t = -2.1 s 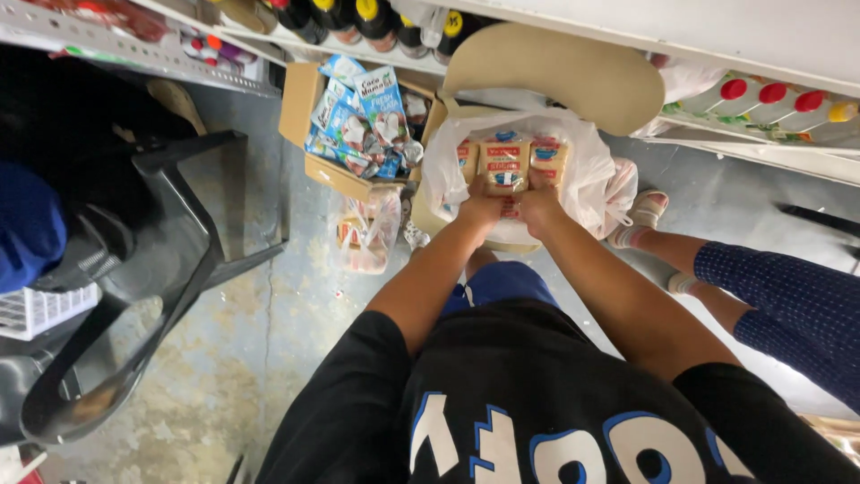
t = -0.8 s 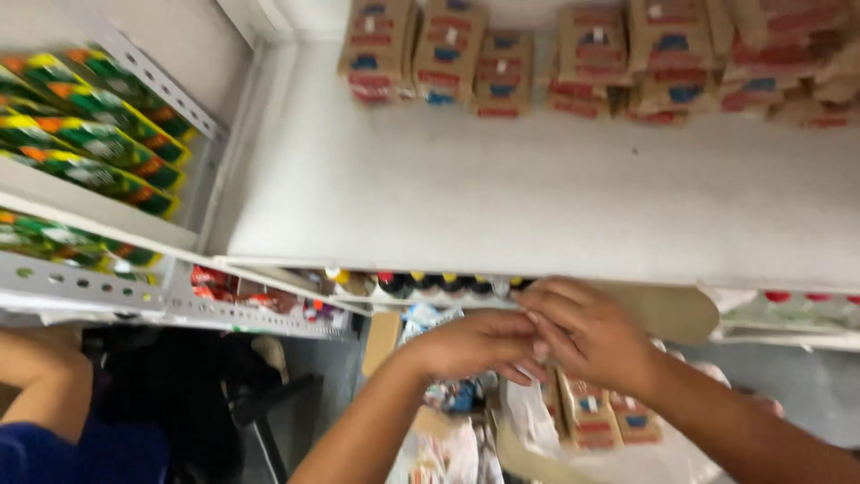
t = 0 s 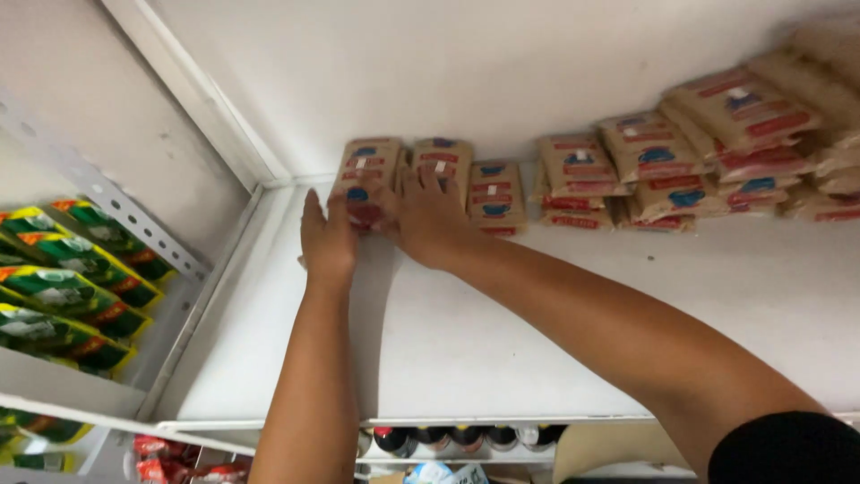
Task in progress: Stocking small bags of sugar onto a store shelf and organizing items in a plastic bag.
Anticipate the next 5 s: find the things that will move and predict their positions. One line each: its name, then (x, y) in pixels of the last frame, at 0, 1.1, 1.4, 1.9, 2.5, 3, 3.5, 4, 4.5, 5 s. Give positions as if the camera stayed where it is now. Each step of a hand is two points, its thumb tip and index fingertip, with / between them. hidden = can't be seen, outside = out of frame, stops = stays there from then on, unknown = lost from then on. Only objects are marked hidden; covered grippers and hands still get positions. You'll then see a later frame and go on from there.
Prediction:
brown sugar packet: (367, 175) outside outside outside outside outside outside outside outside outside
left hand: (338, 193)/(308, 197) outside outside outside outside outside outside outside outside outside
right hand: (375, 227)/(365, 176) outside/(604, 477) outside outside outside outside outside outside outside outside

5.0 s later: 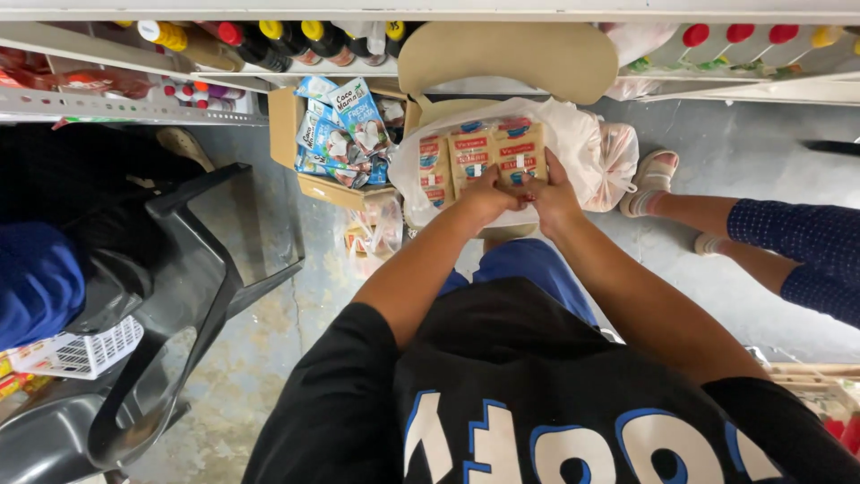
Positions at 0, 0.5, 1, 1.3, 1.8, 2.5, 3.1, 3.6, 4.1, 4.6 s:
white plastic bag of sugar packets: (490, 164) (490, 164) (490, 164) (490, 164) (477, 182) (429, 207) (434, 195) (447, 181) (457, 180) (446, 189)
left hand: (523, 203)/(507, 168) (526, 202)/(507, 167) (503, 205)/(491, 177) (473, 225)/(443, 214) (448, 195)/(442, 194) (473, 233)/(481, 203) (471, 217)/(463, 186) (481, 209)/(483, 188) (475, 208)/(477, 197) (484, 215)/(469, 191)
right hand: (524, 177)/(539, 147) (528, 179)/(543, 154) (518, 195)/(553, 158) (520, 192)/(521, 162) (572, 181)/(582, 177) (485, 237)/(482, 234) (481, 229)/(472, 223) (498, 188)/(496, 187) (488, 187)/(490, 187) (488, 195)/(491, 210)

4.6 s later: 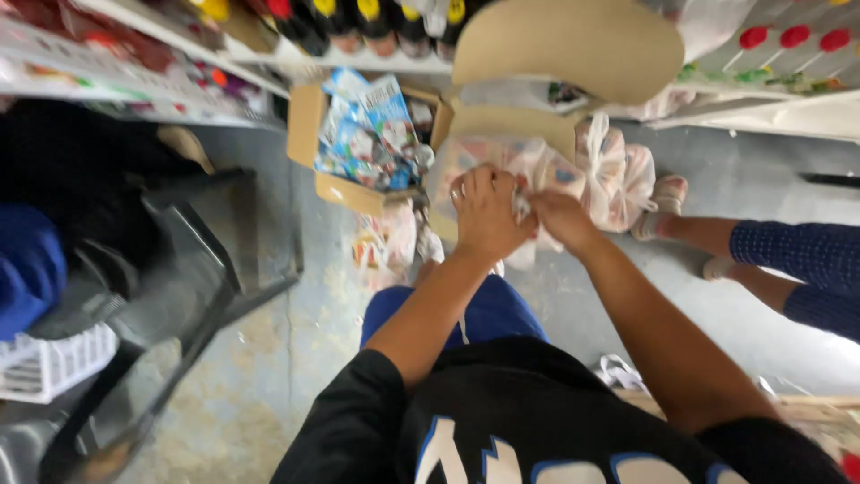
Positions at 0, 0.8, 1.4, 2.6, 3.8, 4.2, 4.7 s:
white plastic bag of sugar packets: (511, 181) (485, 177) (491, 162) (532, 217) (550, 253) (554, 237) (551, 246)
left hand: (535, 214)/(519, 187) (458, 198)/(456, 192) (499, 190)/(491, 189) (459, 199)/(464, 212) (428, 284)/(430, 285) (419, 271)/(424, 269) (474, 234)/(478, 229)
right hand: (528, 194)/(529, 211) (538, 153)/(543, 147) (504, 204)/(495, 176) (563, 247)/(561, 265) (575, 264)/(571, 271) (572, 237)/(568, 250) (553, 256)/(555, 260)

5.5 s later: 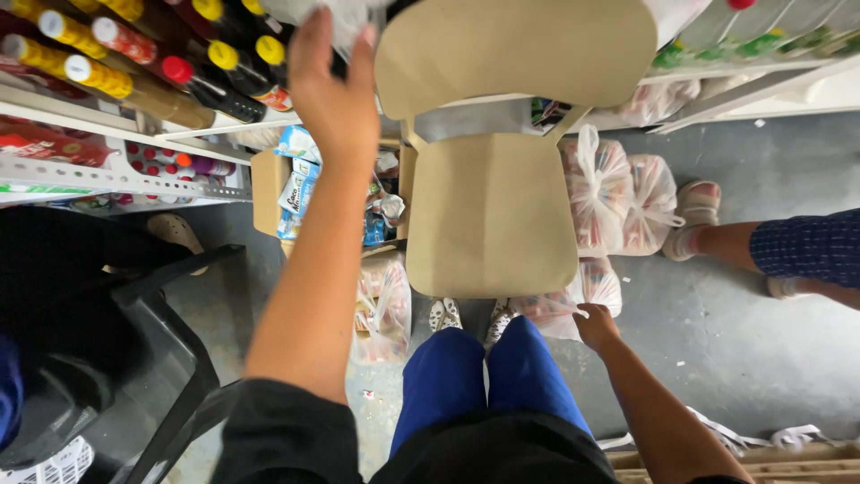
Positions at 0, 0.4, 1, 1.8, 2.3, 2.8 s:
white plastic bag of sugar packets: (571, 298) (574, 344) (574, 344) hidden hidden hidden
empty white plastic bag: (344, 23) (488, 133) (444, 284) (488, 285) (507, 279) (524, 184)
left hand: (365, 33)/(326, 8) (445, 279)/(425, 241) (506, 406)/(312, 315) (500, 368)/(509, 284) (546, 367)/(531, 294) (388, 250)/(235, 108)
right hand: (575, 311)/(579, 303) (593, 282)/(593, 261) (505, 322)/(499, 267) (554, 318)/(519, 304) (560, 270)/(528, 241) (583, 283)/(590, 158)

